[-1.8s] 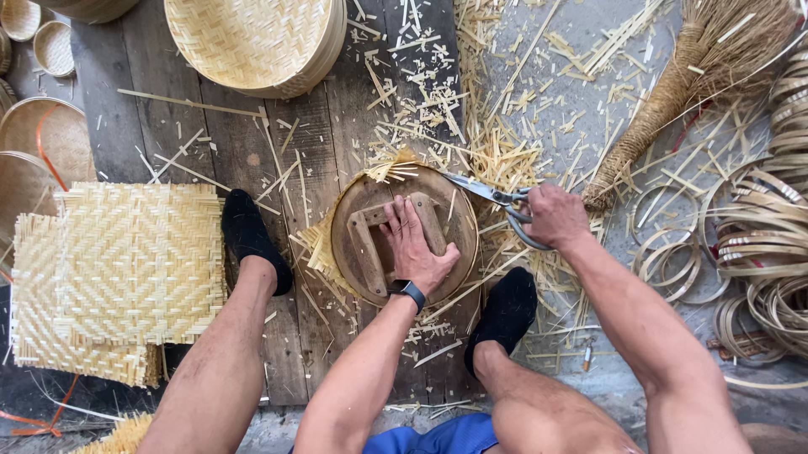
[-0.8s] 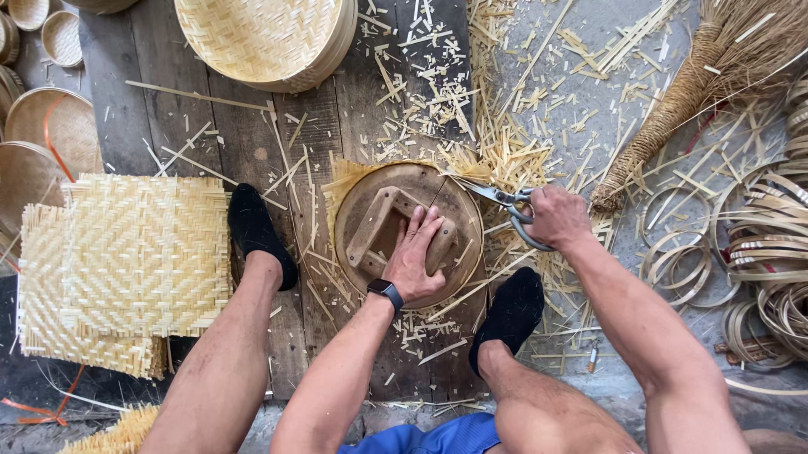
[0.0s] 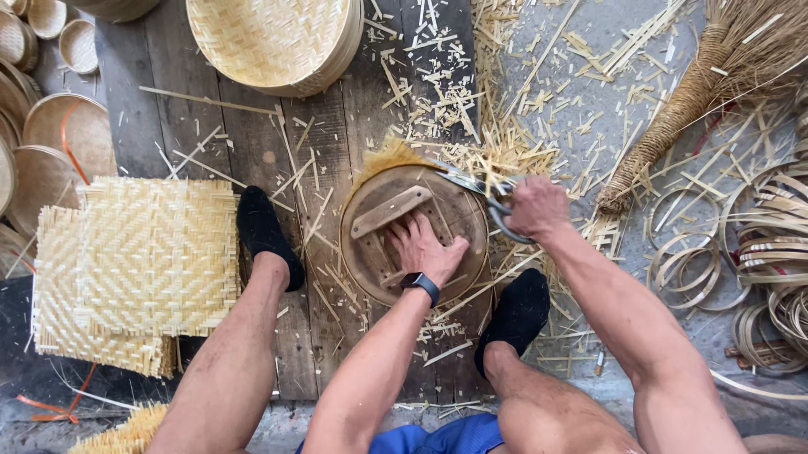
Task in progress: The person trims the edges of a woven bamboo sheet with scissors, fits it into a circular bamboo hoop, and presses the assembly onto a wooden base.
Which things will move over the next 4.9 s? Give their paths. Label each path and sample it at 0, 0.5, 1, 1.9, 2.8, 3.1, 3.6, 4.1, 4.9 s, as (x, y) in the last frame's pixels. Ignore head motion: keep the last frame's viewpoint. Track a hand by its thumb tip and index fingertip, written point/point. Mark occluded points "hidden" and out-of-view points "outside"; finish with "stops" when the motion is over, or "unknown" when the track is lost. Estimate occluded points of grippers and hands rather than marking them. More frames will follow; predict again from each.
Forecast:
metal scissors: (489, 189) (492, 191) (503, 193) (499, 204) (477, 185) (489, 168) (577, 263) (576, 165) (549, 178)
left hand: (462, 241)/(414, 210) (455, 260)/(426, 211) (448, 278)/(438, 219) (426, 290)/(446, 242) (406, 295)/(437, 268) (404, 294)/(435, 271) (412, 294)/(438, 274) (435, 224)/(423, 235) (464, 188)/(447, 181)
right hand: (501, 203)/(526, 205) (505, 202)/(534, 204) (517, 200)/(538, 207) (519, 221)/(536, 213) (508, 201)/(517, 184) (512, 184)/(533, 193) (580, 288)/(590, 282) (548, 192)/(574, 206) (482, 238)/(487, 241)

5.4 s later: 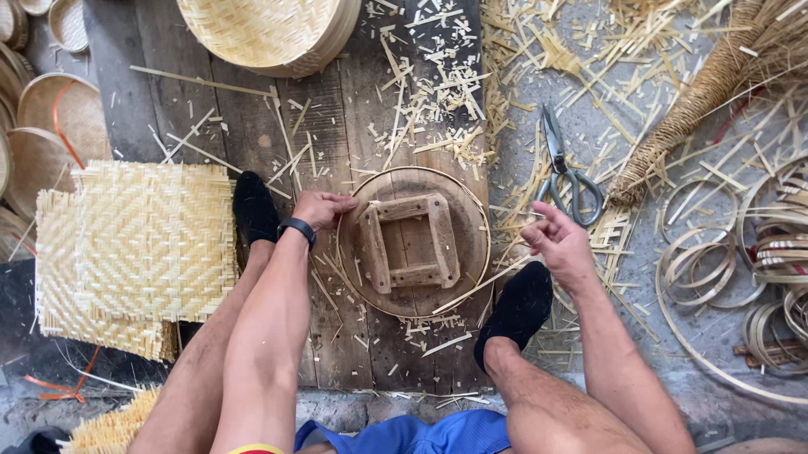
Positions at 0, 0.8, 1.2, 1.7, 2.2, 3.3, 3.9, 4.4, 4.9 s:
round wooden mold: (413, 242) (427, 204) (429, 200) (428, 192) (524, 243) (439, 199) stops
round woven bamboo tray: (413, 242) (425, 205) (428, 202) (415, 197) (401, 179) (430, 194) outside outside outside
left hand: (355, 202)/(349, 204) (365, 235)/(368, 240) (392, 261)/(389, 264) (382, 230)/(365, 230) (348, 202)/(348, 179) (530, 234)/(510, 192) (331, 94)/(351, 81) (307, 59)/(319, 42) (311, 85)/(318, 38)
right hand: (519, 231)/(522, 213) (496, 232)/(500, 221) (493, 234)/(496, 239) (428, 223)/(442, 183) (617, 239)/(575, 194) (499, 270)/(509, 262) (507, 260)/(513, 262) (505, 261)/(510, 256) (508, 263)/(516, 265)

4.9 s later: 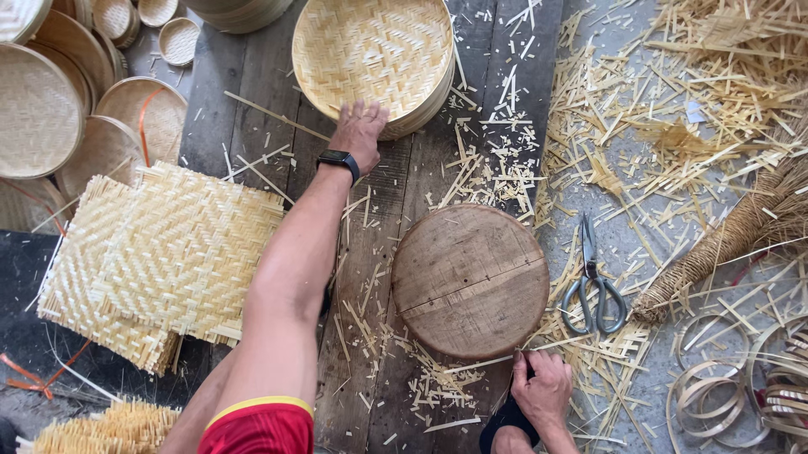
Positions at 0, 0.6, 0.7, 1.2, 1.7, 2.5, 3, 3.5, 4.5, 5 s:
round woven bamboo tray: (372, 53) (366, 70) stops
square woven bamboo sheet: (189, 250) (178, 250) (179, 247) (135, 249) (279, 241) (468, 270) (500, 270) (469, 268) (446, 248) (468, 291)
left hand: (368, 144)/(387, 108) (261, 298)/(202, 271) (253, 293)/(203, 272) (139, 298)/(148, 306) (263, 333)/(279, 315) (389, 266)/(379, 259) (437, 320)/(436, 320) (393, 269)/(379, 262) (388, 249)/(358, 227) (417, 235)/(377, 204)
right hand: (516, 355)/(523, 358) (520, 353)/(529, 360) (521, 353)/(528, 355) (520, 347)/(529, 346) (542, 328)/(531, 323) (523, 318)/(565, 297) (460, 321)/(473, 279) (456, 323)/(466, 281) outside outside

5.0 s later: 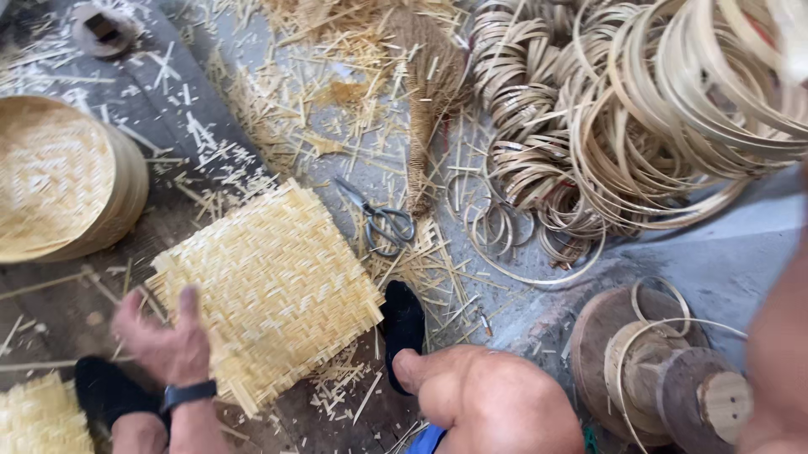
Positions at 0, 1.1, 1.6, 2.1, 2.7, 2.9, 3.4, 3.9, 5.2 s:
thin bamboo hoop: hidden (269, 245) (284, 275) (285, 288) (265, 279) (257, 274) (271, 294) (273, 288) (270, 296)
left hand: (195, 290)/(146, 296) (188, 313)/(221, 330) (187, 304)/(211, 314) (189, 302)/(203, 313) (154, 288)/(187, 286) (157, 314)/(188, 307) (221, 330)/(209, 325) (219, 338)/(212, 326) (227, 303)/(214, 296)
right hand: (739, 135)/(726, 160) (375, 184)/(365, 203) (370, 188)/(358, 211) (356, 199)/(352, 223) (345, 199)/(344, 214) (337, 198)/(339, 211) (345, 251)/(342, 235) (348, 250)/(347, 241) (324, 284)/(326, 255)

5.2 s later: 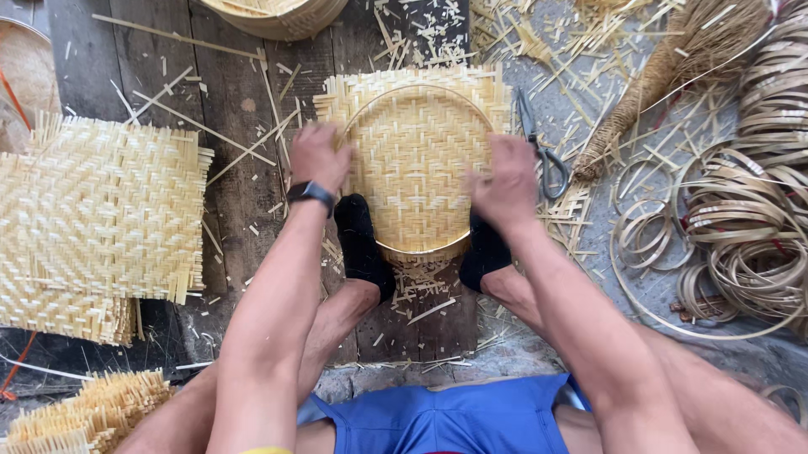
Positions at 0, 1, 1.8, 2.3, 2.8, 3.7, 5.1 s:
square woven bamboo sheet: (415, 164) (422, 152) (421, 165) (434, 161) (429, 168) (436, 176) (449, 166)
thin bamboo hoop: (415, 169) (427, 153) (423, 162) (435, 157) (429, 166) (436, 178) (447, 171)
left hand: (357, 146)/(347, 132) (428, 82)/(429, 78) (424, 84)/(418, 99) (363, 85)/(359, 92) (358, 115)/(360, 142) (332, 174)/(316, 173) (419, 185)/(368, 170)
right hand: (461, 184)/(479, 155) (417, 146)/(428, 115) (476, 103)/(469, 138) (380, 80)/(395, 98) (378, 115)/(391, 95) (539, 146)/(550, 141) (467, 163)/(478, 121)

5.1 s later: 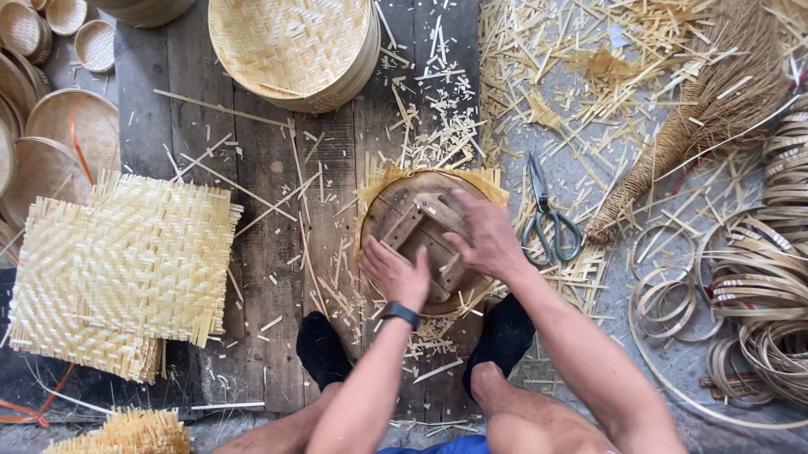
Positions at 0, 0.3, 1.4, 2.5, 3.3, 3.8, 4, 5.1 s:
metal scissors: (544, 206) (544, 206) (536, 259) (489, 214) (509, 219) (502, 220) (479, 207) (490, 229)
round wooden mold: (427, 241) (427, 237) (416, 243) (417, 246) (412, 252) stops
square woven bamboo sheet: (429, 237) (433, 233) (423, 242) (422, 248) (414, 252) stops
thin bamboo hoop: (427, 242) (429, 237) (418, 242) (420, 245) (414, 252) stops
left hand: (411, 245)/(362, 231) (399, 260)/(364, 220) (451, 269)/(445, 217) (441, 286)/(457, 236) (452, 278)/(423, 229) (443, 297)/(434, 239) (441, 298)/(435, 241) (460, 270)/(419, 220)
right hand: (453, 230)/(463, 192) (441, 240)/(444, 196) (528, 277)/(552, 269) (501, 224)/(526, 219) (511, 234)/(540, 238) (508, 234)/(538, 225) (497, 224)/(522, 214) (503, 246)/(531, 237)

